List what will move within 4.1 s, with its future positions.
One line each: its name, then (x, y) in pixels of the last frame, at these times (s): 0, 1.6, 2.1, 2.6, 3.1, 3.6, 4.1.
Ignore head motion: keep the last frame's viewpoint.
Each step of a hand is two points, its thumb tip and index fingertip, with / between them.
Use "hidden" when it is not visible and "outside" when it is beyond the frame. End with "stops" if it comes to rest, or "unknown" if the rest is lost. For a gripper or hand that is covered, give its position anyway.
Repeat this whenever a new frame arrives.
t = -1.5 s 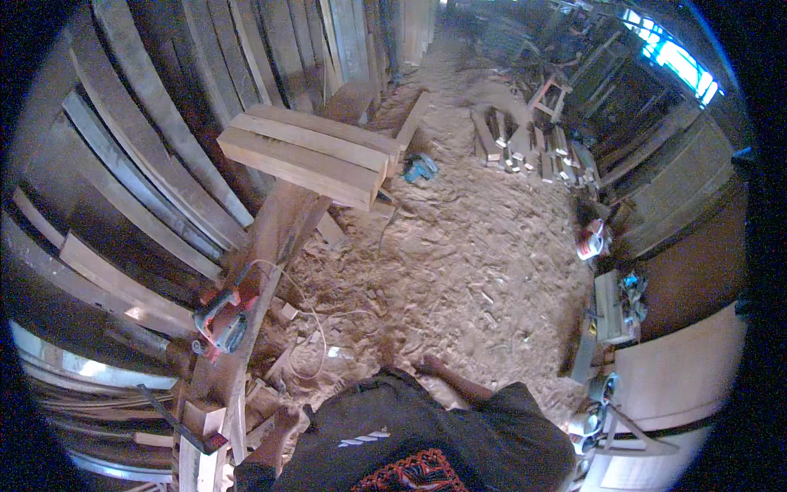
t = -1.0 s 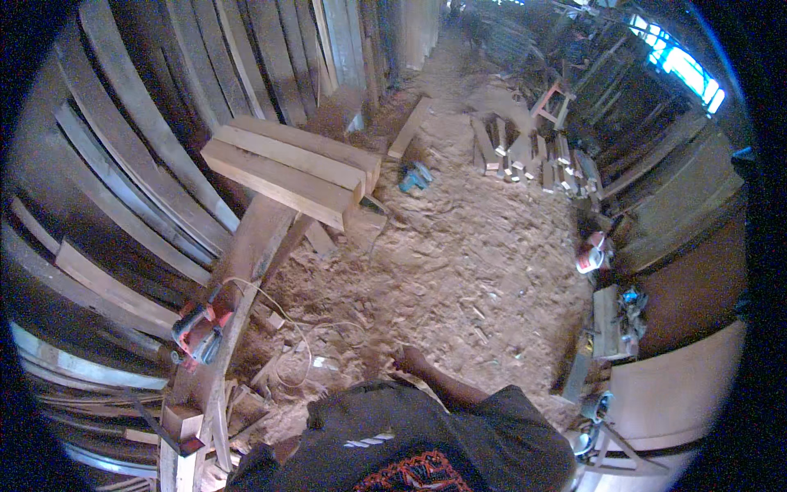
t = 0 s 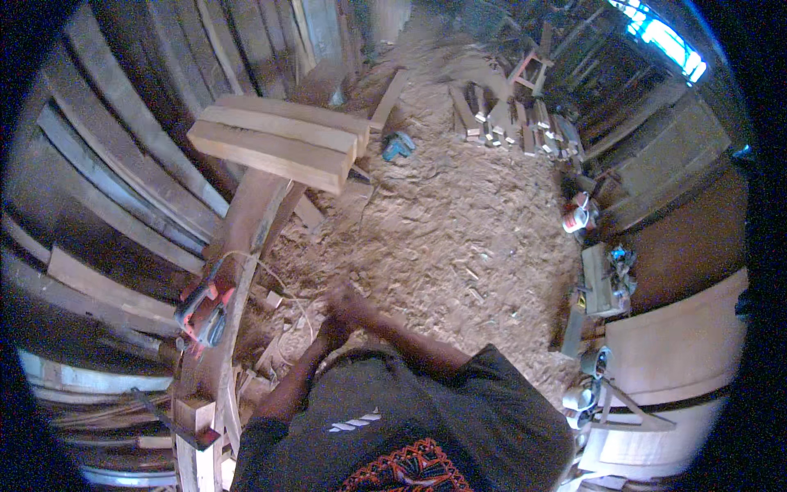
red electric hand planer: (204, 316) (204, 316) (204, 316) (204, 316) (205, 300) (231, 273) (220, 297)
small white wax stick: hidden hidden hidden hidden (364, 301) (389, 275) hidden
right hand: (342, 306)/(341, 295) (404, 333)/(409, 335) (403, 334)/(409, 331) (375, 339)/(382, 329) (359, 303)/(364, 303) (373, 285)/(378, 285) (336, 285)/(339, 274)

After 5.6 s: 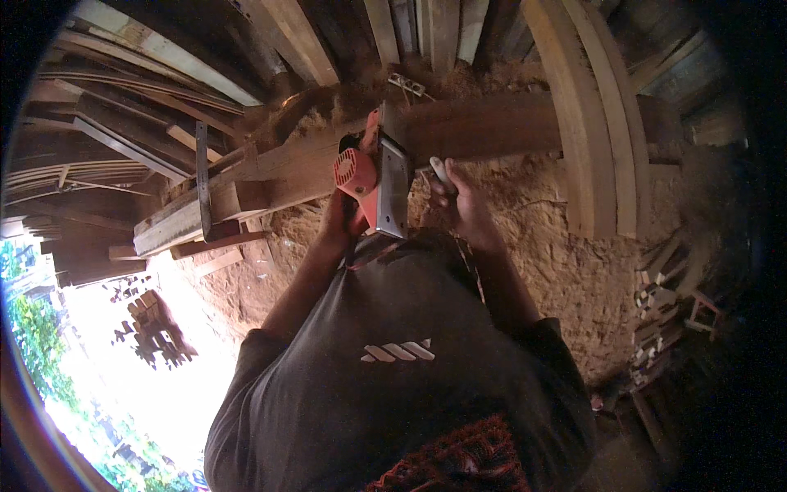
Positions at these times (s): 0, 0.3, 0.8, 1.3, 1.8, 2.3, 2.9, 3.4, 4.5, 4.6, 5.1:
red electric hand planer: (375, 175) (378, 174) (350, 174) (346, 164) (347, 168) (373, 170) (366, 175) stops
small white wax stick: (441, 173) (425, 173) (394, 185) (394, 184) (394, 183) hidden hidden hidden hidden hidden hidden
left hand: (343, 168)/(361, 174) (342, 169)/(361, 172) (318, 193)/(335, 194) (323, 181)/(341, 183) (324, 175)/(345, 177) (347, 163)/(370, 152) (369, 162)/(370, 132) (374, 150)/(372, 120) (371, 144)/(377, 122) stops
right hand: (447, 166)/(429, 170) (433, 170)/(419, 173) (386, 202)/(388, 182) (377, 205)/(373, 182) (376, 197)/(378, 182) (393, 196)/(393, 190) (403, 174)/(404, 167) (402, 128)/(401, 124) (401, 147)/(402, 143) (399, 173)/(398, 169) (393, 193)/(395, 189)

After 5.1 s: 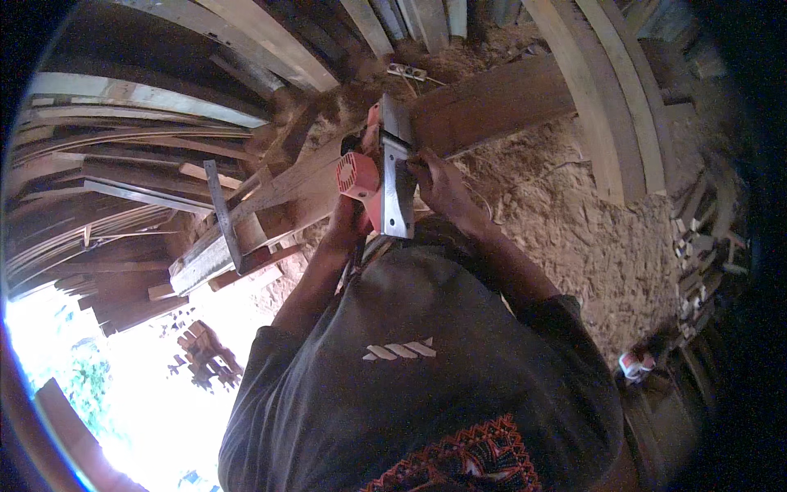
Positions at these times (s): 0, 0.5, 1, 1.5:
left hand: (378, 140)/(378, 112) (381, 155)/(373, 119) (376, 157)/(376, 123) (371, 149)/(380, 120)
right hand: (409, 186)/(411, 181) (407, 190)/(407, 186) (408, 213)/(405, 204) (403, 121)/(403, 117)

